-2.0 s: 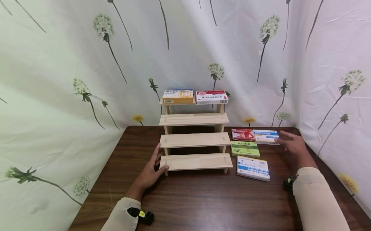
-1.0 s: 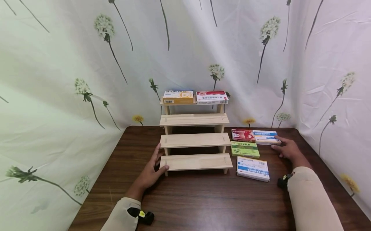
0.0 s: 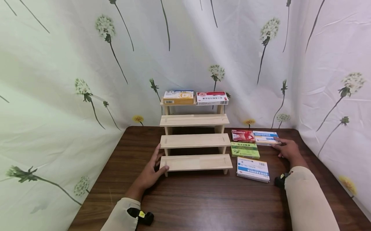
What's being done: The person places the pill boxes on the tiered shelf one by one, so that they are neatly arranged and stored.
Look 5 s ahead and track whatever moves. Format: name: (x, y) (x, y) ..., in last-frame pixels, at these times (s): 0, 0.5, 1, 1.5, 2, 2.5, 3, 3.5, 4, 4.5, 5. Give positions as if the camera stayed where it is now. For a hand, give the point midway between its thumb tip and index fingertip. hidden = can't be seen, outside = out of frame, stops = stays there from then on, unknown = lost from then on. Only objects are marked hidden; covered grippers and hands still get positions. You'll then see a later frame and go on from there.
white pill box with blue and orange stripes: (266, 138) (267, 138) (268, 137) (271, 135) (271, 131) (271, 125) (263, 121) (254, 120) (240, 121) (226, 121) (215, 121)
right hand: (267, 141) (269, 141) (270, 140) (273, 138) (274, 133) (273, 128) (266, 126) (257, 124) (243, 125) (228, 124) (217, 125)

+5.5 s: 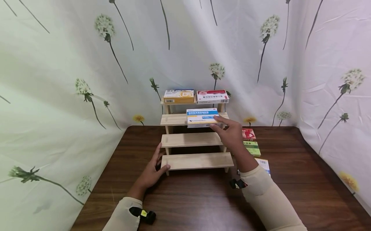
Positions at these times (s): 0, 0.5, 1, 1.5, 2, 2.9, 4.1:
white pill box with blue and orange stripes: (203, 117) (190, 118) (181, 117) stops
right hand: (204, 120) (191, 121) (183, 120) (179, 119) (178, 120) (189, 123) (224, 129)

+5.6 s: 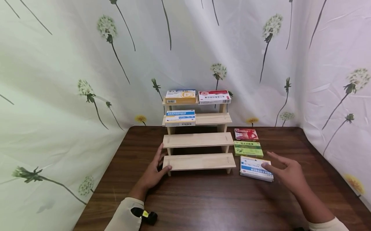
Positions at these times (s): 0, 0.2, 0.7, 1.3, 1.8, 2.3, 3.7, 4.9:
white pill box with blue stripe: (256, 169) (256, 169) (256, 169) (256, 169) (256, 168) (256, 168) (258, 169) (262, 163)
right hand: (256, 157) (259, 160) (263, 163) (258, 169) (257, 171) (256, 172) (261, 170) (265, 165)

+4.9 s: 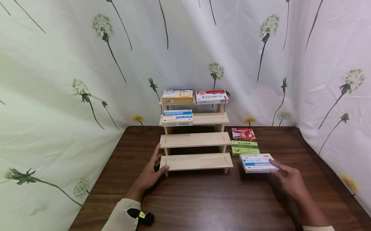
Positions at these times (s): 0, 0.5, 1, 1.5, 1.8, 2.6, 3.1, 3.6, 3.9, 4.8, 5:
white pill box with blue stripe: (259, 163) (265, 155) (262, 143) (255, 131) (248, 125) (226, 118) (218, 116) (214, 117) stops
right hand: (263, 165) (268, 157) (266, 146) (259, 133) (253, 128) (229, 120) (221, 118) (216, 117) stops

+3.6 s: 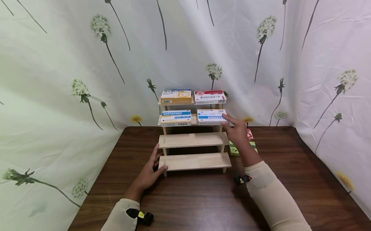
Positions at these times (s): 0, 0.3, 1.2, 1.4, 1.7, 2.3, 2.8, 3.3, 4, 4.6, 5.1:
green pill box: (235, 150) (235, 150) (235, 150) (235, 150) (235, 150) (235, 150) (235, 150) (235, 150) (235, 150) (235, 150) (243, 148)
right hand: (215, 118) (214, 117) (214, 118) (215, 117) (218, 118) (229, 121) (237, 129) (242, 137) (248, 143) (246, 145) (244, 149)

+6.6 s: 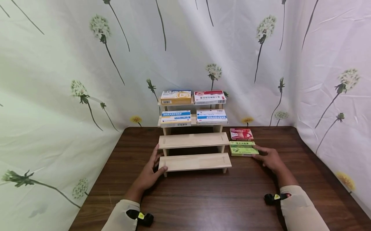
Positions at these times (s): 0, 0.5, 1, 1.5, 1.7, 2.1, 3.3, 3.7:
green pill box: (244, 149) (244, 149) (245, 149) (245, 148) (247, 145) (250, 140) (236, 137) (226, 138)
right hand: (244, 150) (245, 149) (246, 148) (248, 146) (250, 145) (253, 140) (239, 138) (230, 139)

